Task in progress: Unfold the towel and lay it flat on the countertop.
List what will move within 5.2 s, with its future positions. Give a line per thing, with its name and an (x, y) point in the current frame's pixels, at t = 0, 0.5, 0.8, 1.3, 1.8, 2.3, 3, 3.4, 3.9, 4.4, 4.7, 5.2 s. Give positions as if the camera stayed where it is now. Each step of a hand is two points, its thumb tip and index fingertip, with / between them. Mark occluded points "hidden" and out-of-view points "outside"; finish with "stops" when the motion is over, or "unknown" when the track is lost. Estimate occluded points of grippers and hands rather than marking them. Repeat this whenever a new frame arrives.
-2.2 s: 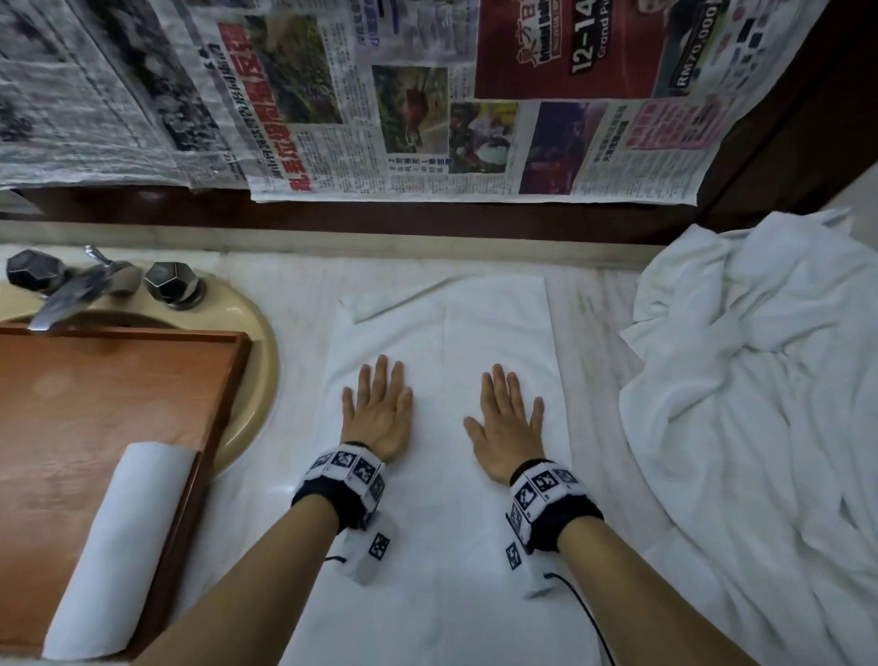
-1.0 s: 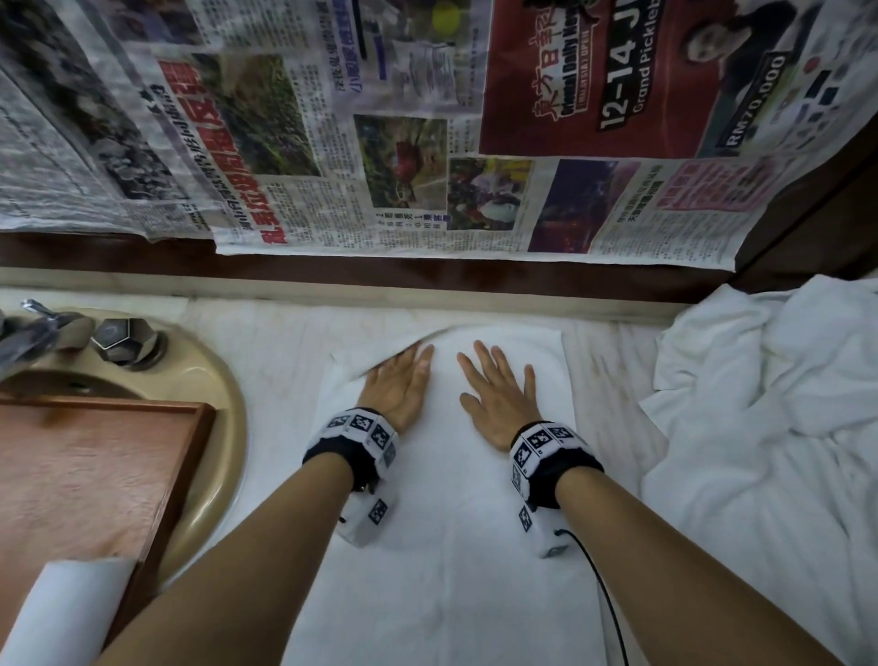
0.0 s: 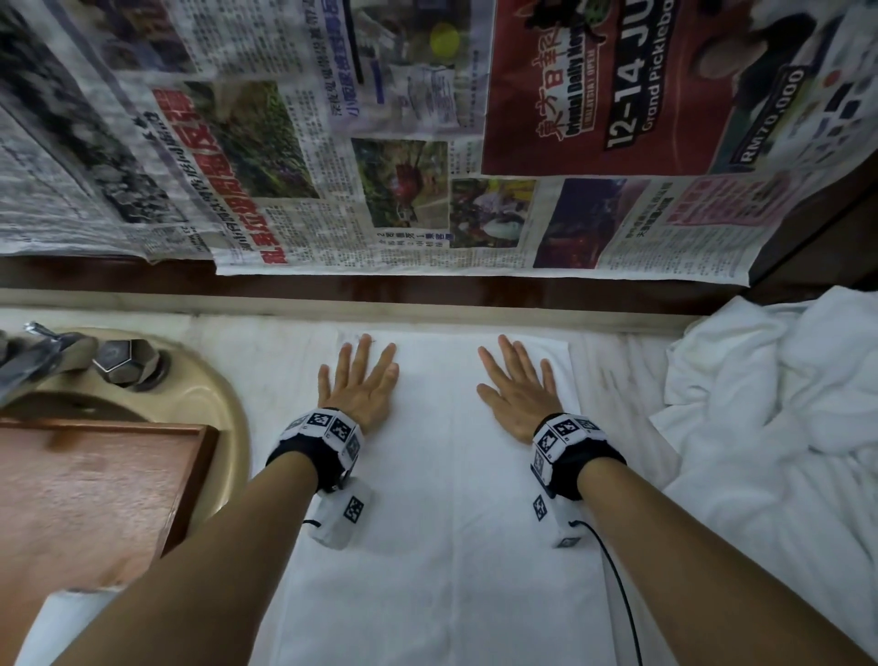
left hand: (394, 370)/(390, 346) (404, 387)/(381, 354) (367, 481)/(353, 438) (379, 564)/(358, 510) outside outside outside outside/(415, 604) (441, 498)/(436, 461) (409, 410)/(403, 383) (395, 421)/(375, 379) (398, 422)/(375, 380)
right hand: (486, 385)/(486, 349) (490, 418)/(514, 367) (526, 499)/(554, 451) (519, 591)/(541, 530) outside outside outside outside/(450, 604) (467, 511)/(457, 459) (479, 422)/(481, 382) (516, 389)/(549, 357) (561, 355)/(557, 345)

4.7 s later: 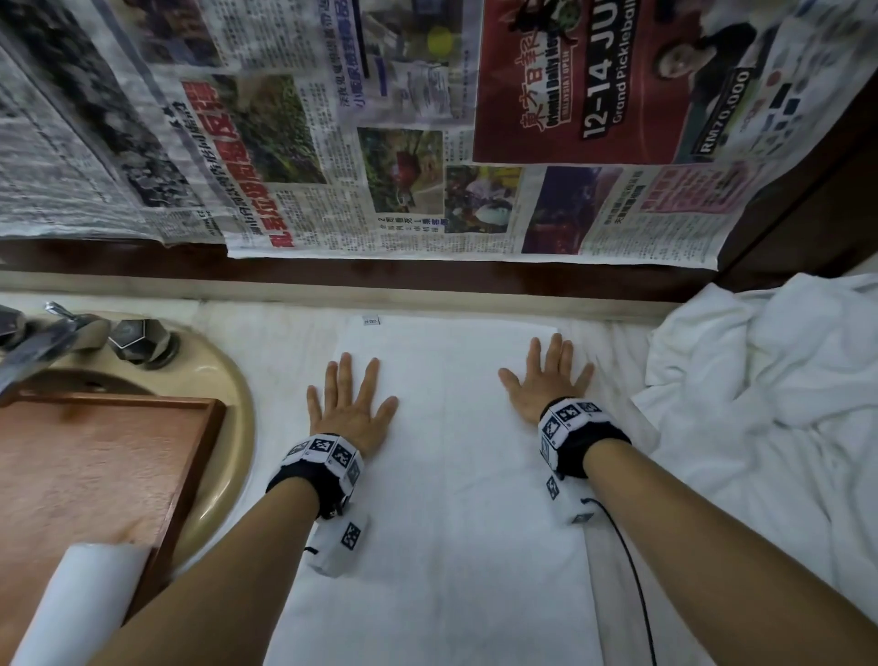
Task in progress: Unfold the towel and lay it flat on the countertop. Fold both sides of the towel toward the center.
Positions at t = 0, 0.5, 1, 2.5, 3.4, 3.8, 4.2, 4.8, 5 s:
white hand towel: (446, 501) (440, 514) (432, 525) (395, 507) (393, 504) (395, 510) (396, 521) (385, 554) (385, 548)
left hand: (392, 398)/(374, 361) (395, 400)/(373, 362) (448, 394)/(444, 425) (314, 436)/(307, 455) (301, 439)/(306, 453) (302, 441)/(308, 457) (307, 441)/(307, 460) (321, 517)/(324, 510) outside/(383, 643)
right hand: (507, 371)/(537, 342) (549, 339)/(545, 331) (452, 320)/(445, 310) (372, 327)/(363, 315) (334, 383)/(328, 341) (337, 405)/(327, 362) (358, 432)/(355, 388) (406, 577)/(404, 523) (403, 626)/(414, 547)

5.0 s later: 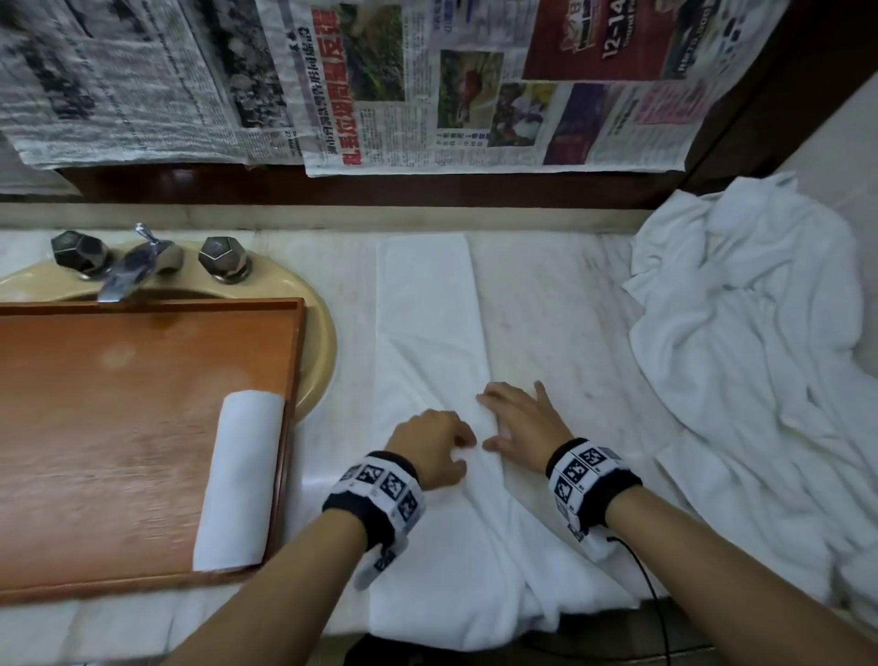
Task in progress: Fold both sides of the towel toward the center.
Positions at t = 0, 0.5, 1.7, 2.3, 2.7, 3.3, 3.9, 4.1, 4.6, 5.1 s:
white hand towel: (442, 419) (443, 434) (440, 444) (439, 445) (440, 449) stops
left hand: (462, 460)/(474, 445) (467, 539)/(488, 522) (399, 613)/(429, 641) (402, 622)/(386, 581) (416, 584)/(384, 594) (410, 609)/(392, 613) (402, 622)/(372, 624) (390, 595)/(374, 612) (381, 592)/(373, 606) (394, 565)/(381, 580)
right hand: (482, 439)/(479, 393) (487, 462)/(479, 415) (487, 523)/(489, 425) (486, 523)/(489, 426) (489, 511)/(518, 484) (497, 536)/(522, 567) (494, 562)/(505, 550) (490, 570)/(506, 543) (498, 576)/(500, 512) (495, 545)/(506, 496)

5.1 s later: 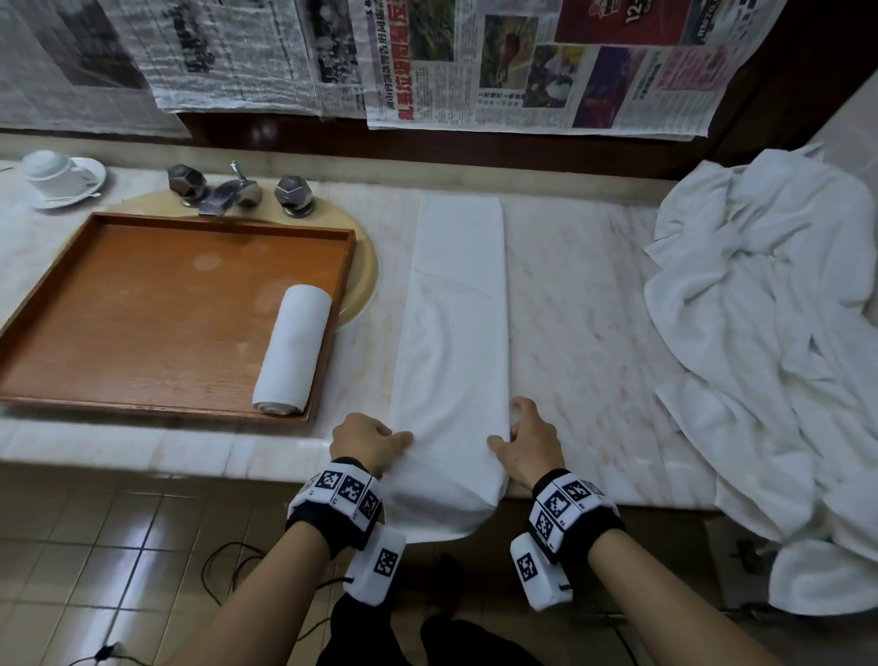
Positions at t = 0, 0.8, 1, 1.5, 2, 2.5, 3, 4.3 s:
white hand towel: (454, 354) (456, 353) (456, 351) (456, 340) (452, 330) (453, 317) (459, 301) (466, 344)
left hand: (407, 437)/(396, 448) (409, 397)/(405, 410) (406, 379)/(401, 388) (413, 331)/(400, 324) (410, 296)/(400, 289) (417, 270)/(401, 253) (452, 259)/(439, 234) (422, 391)/(411, 357)
right hand: (495, 437)/(510, 403) (500, 397)/(497, 378) (500, 378)/(494, 364) (493, 339)/(488, 328) (498, 304)/(493, 295) (492, 284)/(493, 260) (476, 265)/(487, 240) (503, 406)/(521, 369)

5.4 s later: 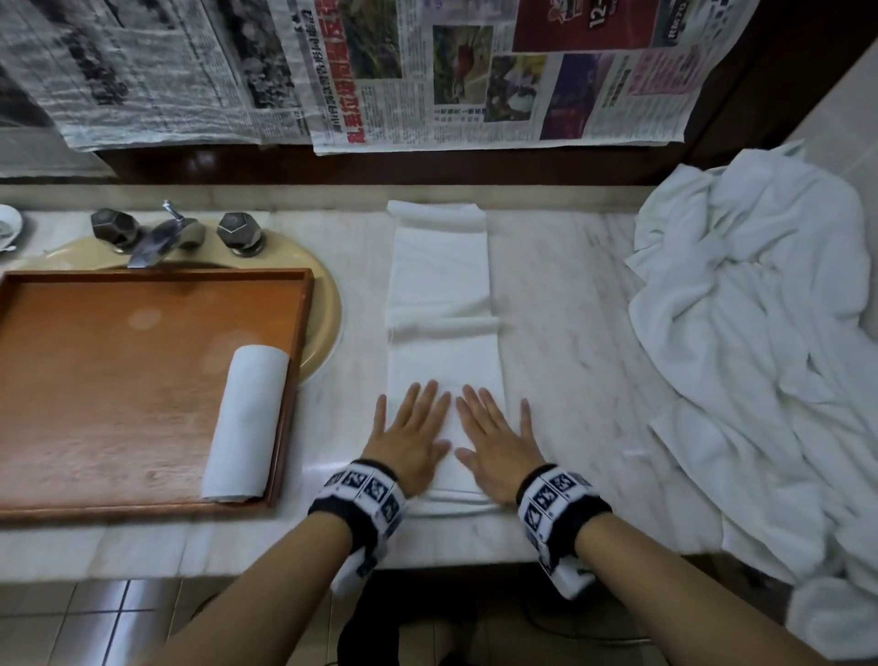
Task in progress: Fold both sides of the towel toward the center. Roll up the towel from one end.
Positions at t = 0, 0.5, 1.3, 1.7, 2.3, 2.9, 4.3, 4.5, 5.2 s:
white hand towel: (443, 350) (447, 359) (449, 365) (448, 375) (446, 389) (445, 384) (446, 378) (443, 374) (443, 361)
left hand: (439, 436)/(434, 391) (455, 468)/(454, 421) (417, 497)/(418, 490) (435, 463)/(424, 417) (396, 397)/(389, 385) (390, 399)/(384, 385) (442, 328)/(429, 299) (429, 321)/(408, 292) (430, 320)/(418, 289)
right hand: (465, 439)/(470, 397) (488, 473)/(489, 426) (477, 517)/(478, 510) (470, 471)/(466, 430) (434, 376)/(416, 369) (390, 350)/(391, 361) (464, 348)/(475, 313) (463, 348)/(475, 314) (452, 329)/(454, 295)

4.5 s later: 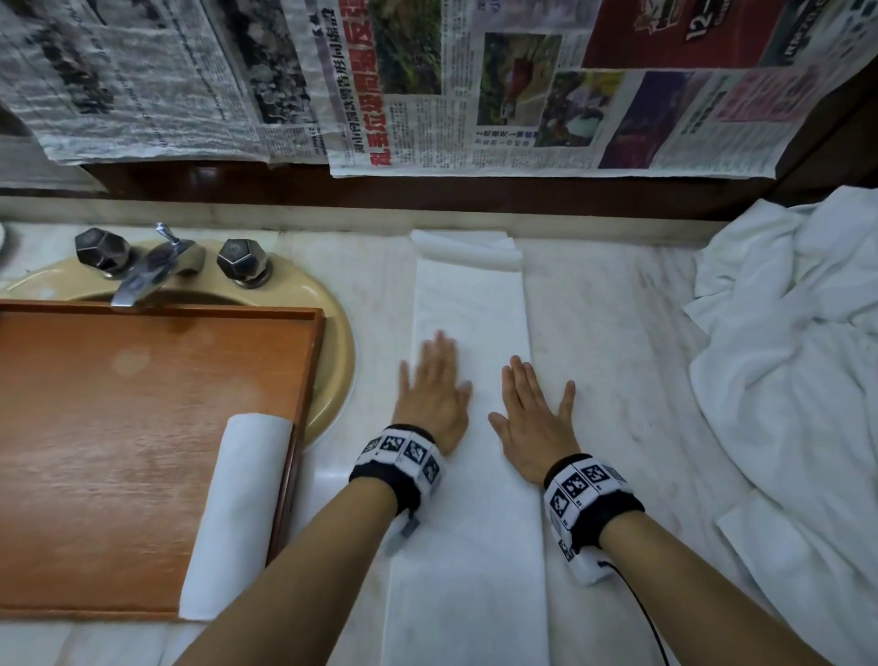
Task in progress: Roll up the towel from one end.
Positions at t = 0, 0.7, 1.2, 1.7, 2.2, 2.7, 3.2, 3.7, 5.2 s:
white hand towel: (471, 442) (471, 426) (476, 438) (479, 456) (484, 468) (485, 464) (485, 463) (484, 459) (482, 452)
left hand: (456, 379)/(433, 342) (457, 378)/(445, 338) (438, 524)/(432, 471) (449, 613)/(446, 539) (468, 656)/(447, 632) (425, 637)/(430, 620) (422, 613)/(424, 604) (439, 631)/(428, 614) (447, 618)/(433, 591)
right hand: (495, 412)/(510, 369) (483, 390)/(486, 347) (507, 534)/(517, 479) (499, 611)/(501, 532) (501, 656)/(502, 626) (544, 635)/(537, 623) (552, 621)/(548, 625) (524, 640)/(533, 631) (526, 612)/(527, 595)

